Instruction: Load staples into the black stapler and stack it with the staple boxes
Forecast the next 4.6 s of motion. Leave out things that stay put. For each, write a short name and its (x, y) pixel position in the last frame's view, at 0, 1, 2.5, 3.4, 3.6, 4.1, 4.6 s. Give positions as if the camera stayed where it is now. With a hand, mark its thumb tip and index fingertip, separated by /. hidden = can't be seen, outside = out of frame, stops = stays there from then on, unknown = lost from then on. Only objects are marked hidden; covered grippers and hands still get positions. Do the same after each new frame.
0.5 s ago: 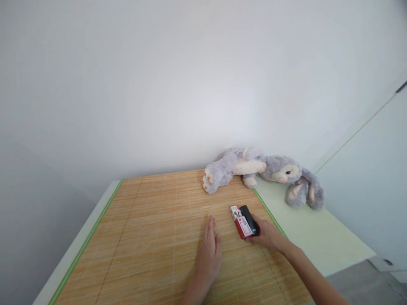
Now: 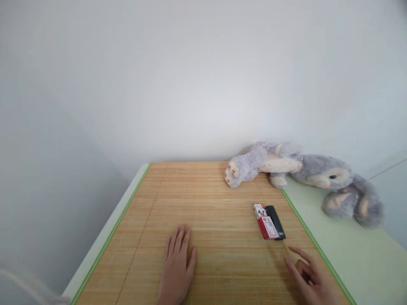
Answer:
left hand: (194, 247)/(193, 227) (194, 251)/(192, 229) (200, 258)/(196, 234) (203, 269)/(201, 243) (203, 269)/(201, 244) (203, 272)/(200, 246) outside
right hand: (286, 259)/(287, 245) (231, 252)/(230, 230) (232, 252)/(233, 229) unknown

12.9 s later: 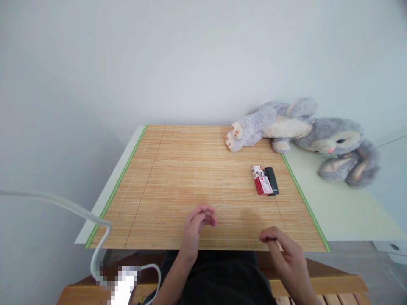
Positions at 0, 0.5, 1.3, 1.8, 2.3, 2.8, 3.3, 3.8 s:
black stapler: (272, 180) (270, 180) (203, 183) (225, 182) (229, 186) (230, 185) (230, 184) (232, 188)
red and white staple box: hidden hidden hidden (210, 188) (201, 192) (199, 189) (196, 180) (191, 172)
red and white staple box: (265, 185) (265, 185) (194, 186) (215, 186) (209, 186) (207, 178) (207, 178) (210, 174)
small white box with black picture: (258, 172) (258, 172) (193, 174) (208, 170) (214, 158) stops
left hand: (206, 216)/(213, 215) (260, 192)/(249, 174) (199, 189)/(193, 175) (222, 192)/(209, 173) (207, 192)/(203, 179) (188, 186)/(192, 180) (201, 183)/(200, 183) (214, 180)/(218, 172)
right hand: (269, 239)/(264, 242) (273, 179)/(276, 171) (203, 184)/(206, 173) (223, 184)/(226, 175) (227, 186)/(230, 177) (229, 186)/(232, 176) (229, 187)/(232, 176) (232, 192)/(232, 184)

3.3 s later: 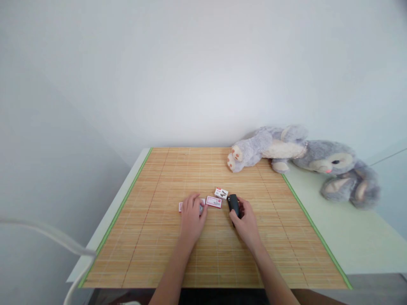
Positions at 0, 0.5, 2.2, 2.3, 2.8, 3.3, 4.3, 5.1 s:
red and white staple box: (182, 207) (182, 200) (182, 200) (182, 200) (182, 200) (182, 198) (198, 219) (227, 238)
red and white staple box: (201, 203) (197, 196) hidden hidden (198, 188) stops
red and white staple box: (214, 202) (217, 201) (214, 198) (211, 196) (202, 223) (209, 198) stops
left hand: (205, 205)/(205, 206) (218, 202)/(222, 195) (209, 201)/(214, 192) (207, 202)/(212, 192) (199, 230)/(200, 218) (204, 204)/(205, 195) (203, 225)/(200, 214) (227, 249)/(224, 234)
right hand: (234, 210)/(236, 197) (237, 215)/(236, 207) (265, 221)/(261, 216) (262, 222)/(258, 217) (237, 223)/(235, 220) (231, 207)/(229, 202) (229, 221)/(225, 218) (233, 231)/(232, 241)

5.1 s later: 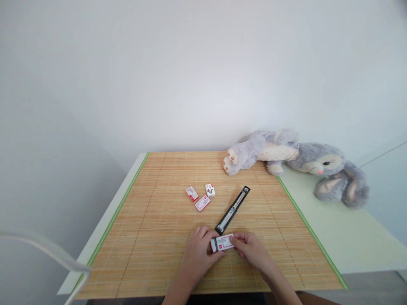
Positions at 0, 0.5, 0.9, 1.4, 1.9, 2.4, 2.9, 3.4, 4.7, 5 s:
red and white staple box: (223, 243) (223, 242) (218, 248) (177, 213) (171, 205) stops
red and white staple box: (192, 194) (192, 194) (192, 194) (192, 194) (193, 193) (205, 207) (232, 227) (229, 225) (215, 223) (216, 223)
left hand: (223, 254)/(221, 239) (223, 254)/(219, 238) (228, 274)/(224, 235) (185, 215)/(177, 205) (193, 193)/(190, 189) (201, 213)/(202, 198) (225, 237)/(229, 218) (220, 234)/(216, 209) (211, 231)/(215, 221) (211, 231)/(216, 222)
right hand: (229, 236)/(229, 245) (230, 234)/(232, 241) (222, 236)/(228, 237) (226, 232)/(227, 233) (228, 226)/(227, 225) (228, 216)/(225, 217) (235, 227)/(236, 238) (237, 215)/(237, 216) (221, 226)/(219, 228) (224, 225)/(221, 227)

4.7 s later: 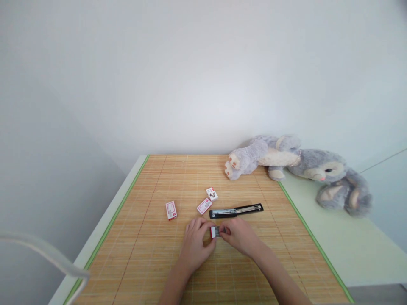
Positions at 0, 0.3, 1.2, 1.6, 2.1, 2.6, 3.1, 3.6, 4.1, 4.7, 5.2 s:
black stapler: (236, 211) (236, 211) (236, 211) (236, 211) (236, 211) (236, 211) (237, 211) (219, 213) (224, 216) stops
red and white staple box: (171, 210) (171, 210) (171, 210) (171, 210) (171, 210) (171, 210) (171, 210) (171, 210) (171, 210) (174, 216) (174, 226)
red and white staple box: (220, 231) (221, 232) (224, 232) (224, 232) (224, 232) (223, 233) (224, 232) (223, 232) (189, 231) (183, 228) (181, 230)
red and white staple box: (204, 206) (204, 206) (204, 206) (204, 206) (204, 206) (204, 206) (204, 206) (204, 206) (204, 206) (201, 207) (188, 212)
left hand: (212, 239)/(217, 228) (212, 239)/(217, 229) (222, 242)/(221, 225) (222, 244)/(221, 227) (222, 244)/(221, 227) (228, 238)/(221, 216) (229, 238)/(222, 218) (227, 239)/(221, 223) (193, 232)/(186, 227) (175, 218)/(178, 208) (183, 238)/(176, 219)

